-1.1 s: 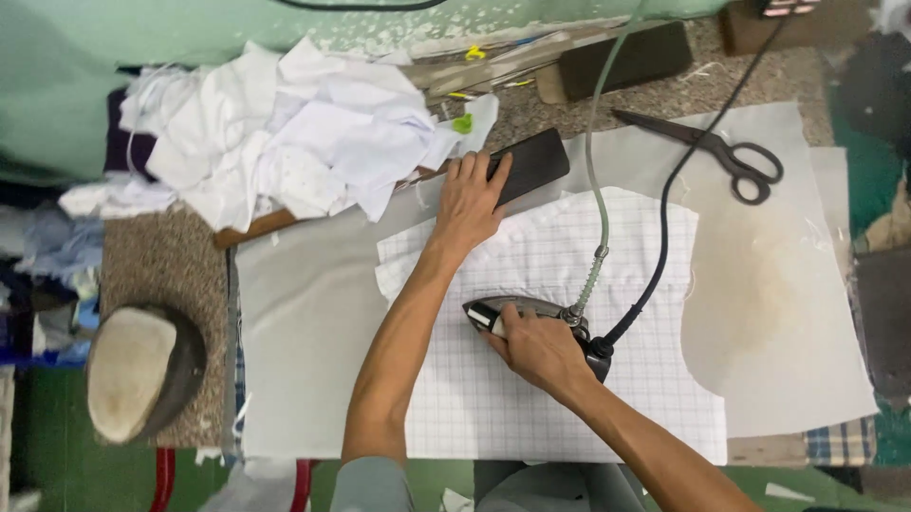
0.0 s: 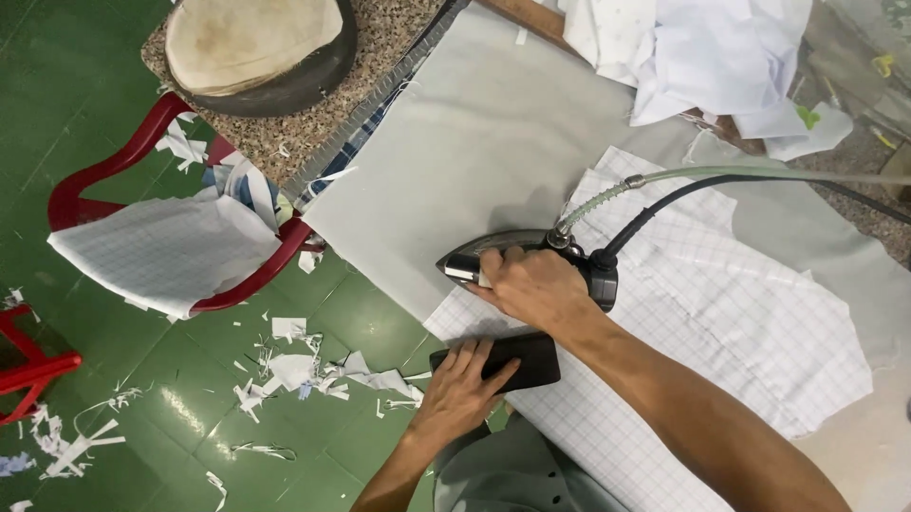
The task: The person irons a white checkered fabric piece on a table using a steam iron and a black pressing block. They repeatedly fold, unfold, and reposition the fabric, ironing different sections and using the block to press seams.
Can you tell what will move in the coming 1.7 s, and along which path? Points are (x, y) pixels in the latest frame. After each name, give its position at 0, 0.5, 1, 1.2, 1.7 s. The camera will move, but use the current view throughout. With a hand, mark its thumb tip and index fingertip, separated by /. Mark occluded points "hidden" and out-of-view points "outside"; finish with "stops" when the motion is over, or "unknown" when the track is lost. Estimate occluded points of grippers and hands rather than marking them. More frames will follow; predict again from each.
steam iron: (530, 274) (555, 270) (737, 460) (797, 510) outside
black pressing block: (498, 364) (502, 361) (592, 331) (651, 367) (732, 508)
left hand: (502, 392)/(517, 358) (502, 387)/(514, 360) (585, 356)/(610, 327) (636, 394)/(662, 361) outside
right hand: (470, 291)/(507, 267) (502, 251)/(535, 246) (717, 412)/(733, 431) (779, 471)/(795, 487) outside

